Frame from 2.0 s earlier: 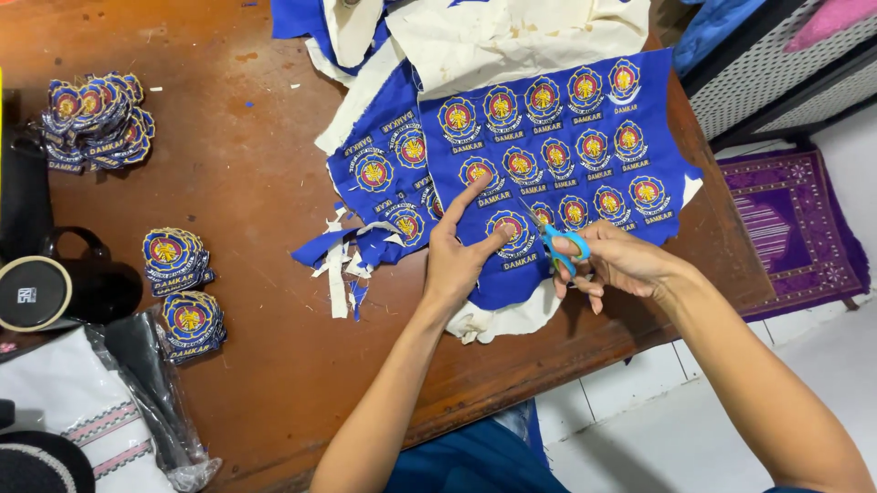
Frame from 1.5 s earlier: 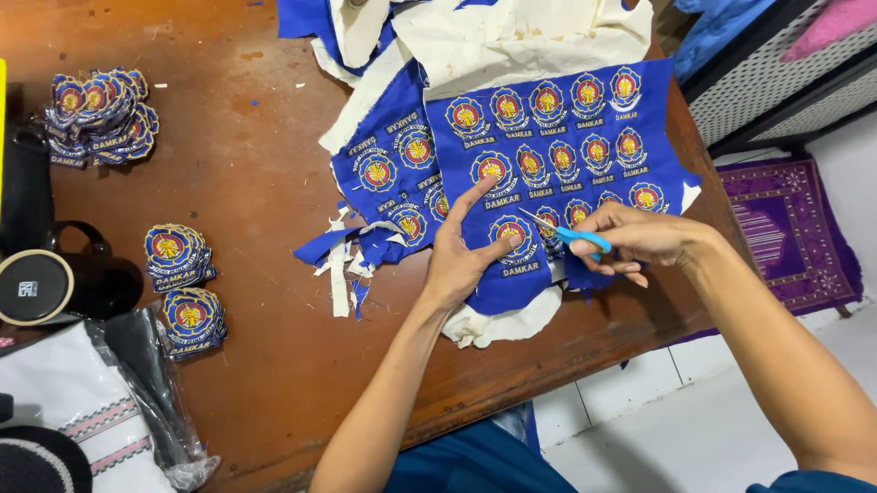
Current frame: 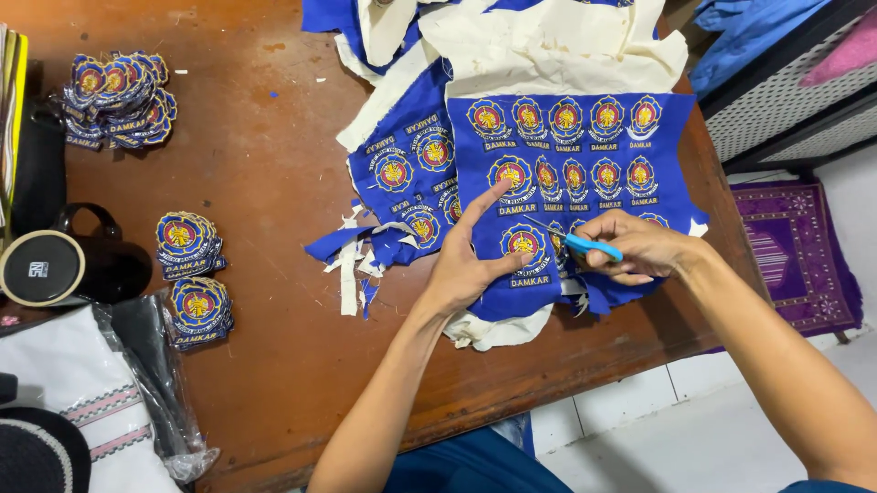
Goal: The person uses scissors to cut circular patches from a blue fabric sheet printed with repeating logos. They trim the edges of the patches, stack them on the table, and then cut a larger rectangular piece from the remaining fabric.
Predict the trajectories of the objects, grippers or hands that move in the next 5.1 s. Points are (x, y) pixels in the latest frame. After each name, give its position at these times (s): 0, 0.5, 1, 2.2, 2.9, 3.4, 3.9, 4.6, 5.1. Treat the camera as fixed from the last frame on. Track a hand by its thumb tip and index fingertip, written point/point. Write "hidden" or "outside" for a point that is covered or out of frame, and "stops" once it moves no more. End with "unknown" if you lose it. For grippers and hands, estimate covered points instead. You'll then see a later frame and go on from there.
blue-handled scissors: (571, 240) (578, 244) (576, 243) (561, 239) (551, 242) (549, 246) (541, 243) (585, 202) (600, 179)
large blue fabric sheet with rows of logos: (569, 167) (566, 167) (570, 171) (578, 172) (578, 173) (583, 173) (579, 173) (579, 172) (623, 127)
small blue fabric piece with one logo: (523, 264) (522, 262) (526, 267) (518, 281) (522, 287) (527, 294) (526, 294) (515, 293) (562, 257)
white backing piece: (500, 329) (500, 329) (500, 329) (496, 338) (495, 337) (493, 339) (464, 329) (473, 343) (417, 347)
left hand: (529, 257)/(505, 178) (522, 256)/(496, 173) (528, 263)/(506, 181) (534, 280)/(527, 191) (540, 289)/(531, 198) (540, 296)/(536, 199) (539, 298)/(538, 194) (532, 292)/(530, 193) (564, 266)/(608, 154)
right hand: (588, 259)/(600, 263) (600, 260)/(612, 268) (590, 267)/(609, 267) (583, 272)/(607, 246) (575, 275)/(594, 251) (573, 284)/(593, 262) (563, 277)/(584, 261) (589, 234)/(612, 226) (589, 194)/(631, 157)

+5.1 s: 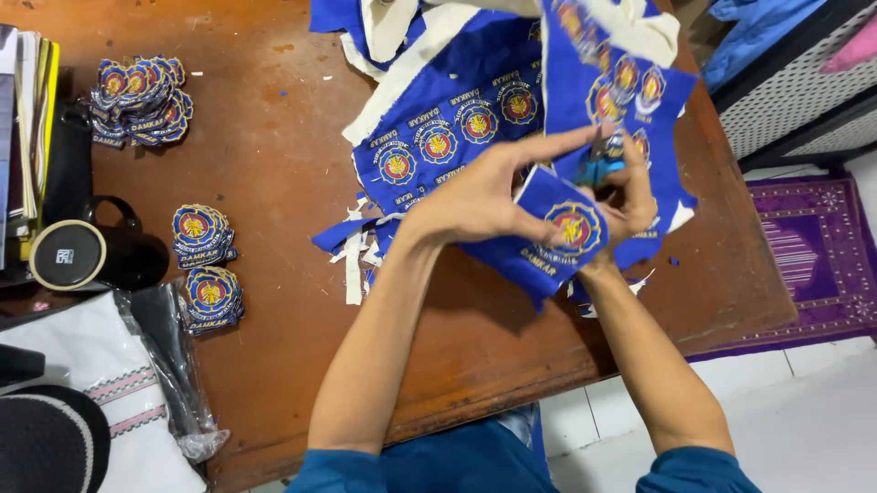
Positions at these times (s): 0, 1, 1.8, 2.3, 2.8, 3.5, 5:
blue-handled scissors: (598, 162) (418, 222) (216, 168) (290, 195) (267, 194) (284, 236) (291, 191)
large blue fabric sheet with rows of logos: (619, 110) (541, 101) stops
small blue fabric piece with one logo: (555, 236) (267, 293) (256, 233) (332, 254) (319, 263) (296, 264) (299, 212)
white backing piece: (414, 326) (292, 331) (281, 307) (319, 320) (318, 328) (342, 275) (321, 219)
bunch of blue and white fabric strips: (354, 249) (354, 249) (352, 278) (464, 325) (497, 318) (497, 318) (584, 282)
left hand: (557, 244)/(598, 131) (279, 194)/(307, 222) (212, 155)/(224, 155) (298, 183)/(299, 184) (278, 196)/(272, 181) (279, 280)/(285, 255) (299, 219)/(298, 212)
right hand: (587, 178)/(628, 138) (437, 246)/(445, 227) (293, 241)/(298, 202) (446, 324)/(418, 305) (339, 290)/(357, 241) (319, 261)/(302, 242) (515, 298)/(507, 276)

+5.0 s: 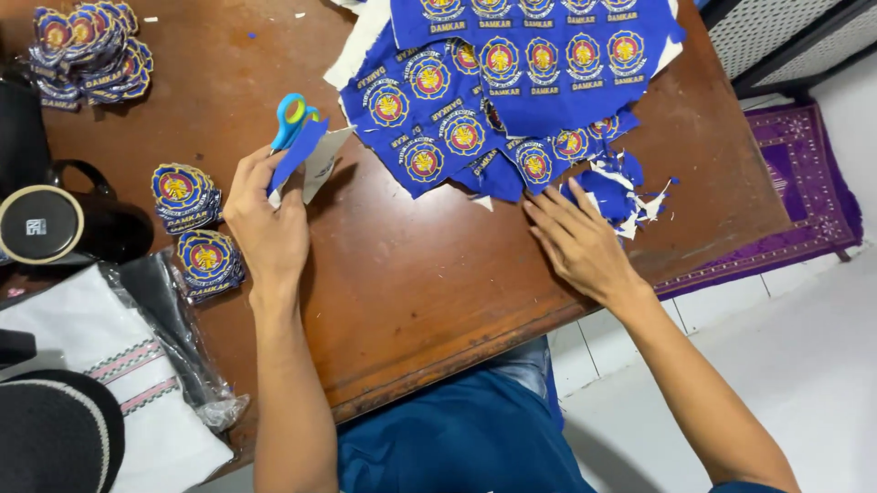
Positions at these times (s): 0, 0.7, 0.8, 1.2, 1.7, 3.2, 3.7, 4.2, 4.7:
blue-handled scissors: (285, 131) (292, 132) (295, 132) (294, 133) (295, 131) (350, 168) (384, 159) (404, 135) (423, 111)
small blue fabric piece with one logo: (296, 155) (302, 156) (307, 156) (304, 157) (307, 160) (359, 184) (368, 195) (307, 131) (337, 133)
white backing piece: (321, 162) (330, 161) (333, 161) (331, 164) (333, 163) (354, 197) (341, 174) (355, 158) (384, 155)
bunch of blue and white fabric strips: (603, 196) (619, 188) (631, 175) (648, 173) (679, 147) (648, 193) stops
pile of small blue and white clippings: (634, 192) (643, 184) (658, 173) (672, 163) (695, 140) (661, 155) stops
left hand: (297, 163)/(295, 155) (302, 160)/(300, 155) (305, 160)/(302, 155) (304, 160)/(301, 157) (306, 166)/(300, 157) (354, 196)/(349, 177) (341, 206)/(355, 176) (321, 159)/(326, 138) (349, 175)/(372, 170)
right hand: (528, 228)/(519, 206) (552, 247)/(567, 189) (579, 224)/(598, 182) (576, 210)/(591, 198) (634, 165)/(643, 144) (362, 167)/(350, 159) (414, 173)/(404, 152) (389, 158)/(424, 156) (399, 143)/(416, 154)

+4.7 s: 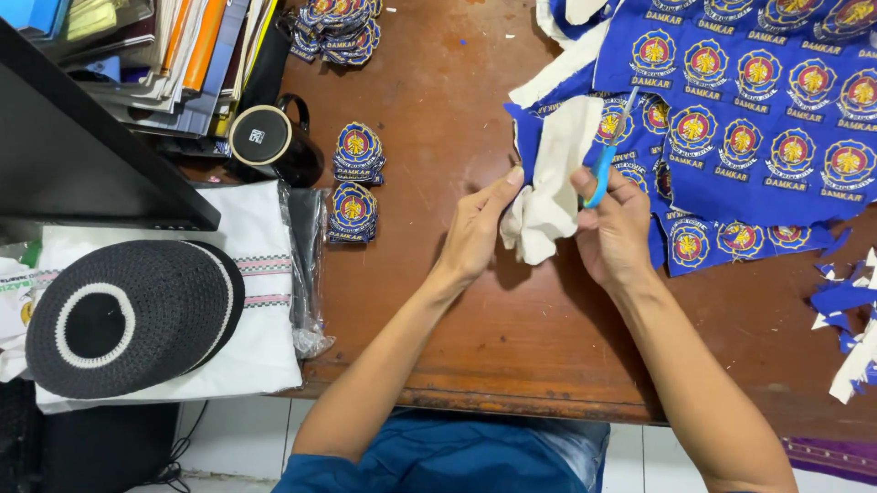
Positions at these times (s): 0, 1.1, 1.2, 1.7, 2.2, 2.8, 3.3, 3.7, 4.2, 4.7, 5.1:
blue-handled scissors: (608, 151) (625, 153) (628, 150) (526, 221) (514, 226) (517, 222) (521, 218) (519, 220) (522, 224) (528, 220) (527, 217)
small blue fabric piece with one logo: (526, 142) (485, 162) (483, 161) (430, 136) (454, 144) (459, 148) (470, 154) (465, 151) (468, 169) (486, 180) (483, 178)
white backing piece: (555, 178) (567, 166) (568, 165) (466, 102) (502, 139) (512, 147) (519, 152) (522, 148) (501, 147) (536, 152) (533, 151)
left hand: (520, 183)/(539, 187) (503, 169)/(467, 163) (504, 172)/(448, 133) (449, 137)/(430, 125) (466, 145)/(454, 130) (473, 147)/(462, 134) (484, 154)/(473, 140) (480, 154)/(472, 141) (476, 163)/(470, 162) (494, 171)/(485, 167) (488, 171)/(480, 159)
right hand: (570, 172)/(581, 189) (590, 174)/(620, 183) (590, 172)/(621, 181) (512, 259)/(525, 254) (509, 256)/(517, 265) (503, 253)/(517, 260) (499, 250)/(519, 258) (496, 252)/(517, 261) (516, 255)/(516, 270) (517, 250)/(514, 262) (512, 246)/(524, 258)

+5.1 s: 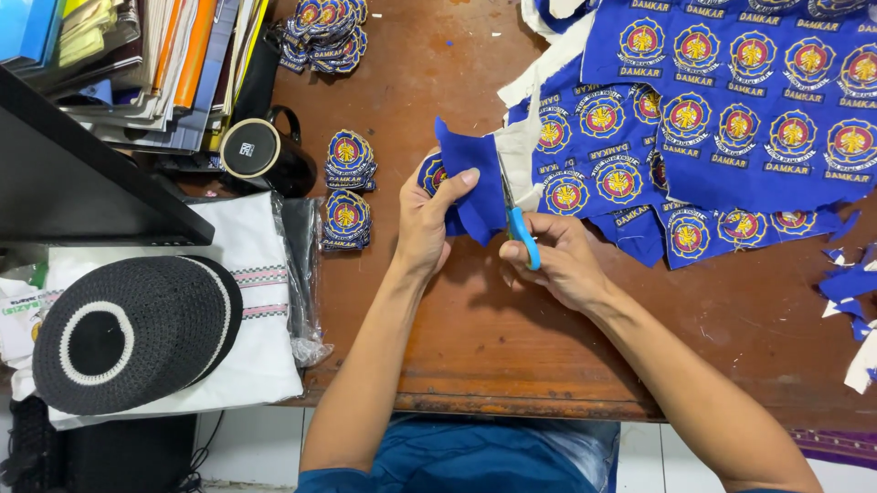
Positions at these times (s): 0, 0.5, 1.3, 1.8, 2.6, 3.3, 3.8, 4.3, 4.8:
blue-handled scissors: (515, 218) (522, 213) (527, 202) (529, 261) stops
small blue fabric piece with one logo: (466, 181) (475, 190) (488, 203) (440, 192) (425, 189) stops
white backing piece: (519, 151) (533, 148) (552, 152) (544, 149) (557, 143) (546, 159) (512, 189) (517, 197) (528, 177)
small white backing scrap: hidden hidden hidden hidden hidden (507, 175) (521, 190) (772, 252) (820, 273)
left hand: (473, 173)/(466, 162) (484, 183)/(475, 176) (499, 194)/(503, 185) (450, 203)/(423, 156) (521, 187)/(519, 163) (500, 171)/(495, 156) (514, 190)/(504, 175) (519, 202)/(472, 123) (521, 198)/(509, 171)
right hand: (501, 248)/(515, 258) (503, 242)/(520, 255) (513, 215)/(525, 248) (553, 280)/(552, 264) (543, 166)/(555, 151) (554, 179)/(586, 137) (512, 203)/(522, 178) (779, 244)/(794, 240) (536, 214)/(544, 181)

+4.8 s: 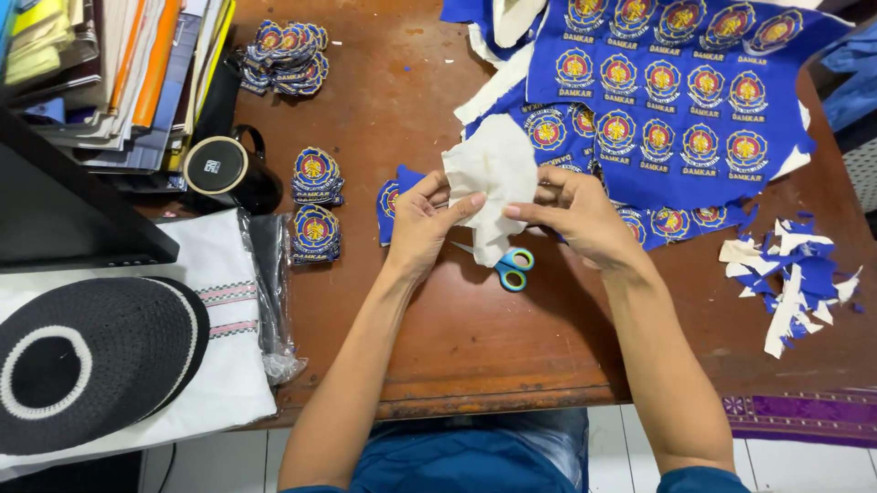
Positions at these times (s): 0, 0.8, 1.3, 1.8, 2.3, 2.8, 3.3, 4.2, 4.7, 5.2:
white backing piece: (492, 181) (494, 205) (486, 207) (482, 210) (487, 195) (478, 183) (483, 206) (466, 202) (473, 210) (474, 199)
left hand: (487, 199)/(474, 176) (471, 193)/(476, 182) (468, 190)/(456, 179) (455, 177)/(451, 176) (475, 199)/(442, 155) (466, 206)/(461, 171) (477, 205)/(474, 189) (464, 188)/(460, 175) (474, 195)/(469, 183) (470, 201)/(465, 187)
right hand: (501, 212)/(506, 184) (499, 190)/(493, 193) (514, 200)/(496, 183) (490, 192)/(495, 177) (509, 173)/(532, 159) (489, 206)/(492, 173) (487, 205)/(490, 186) (464, 223)/(457, 206) (486, 204)/(497, 195) (481, 202)/(494, 172)

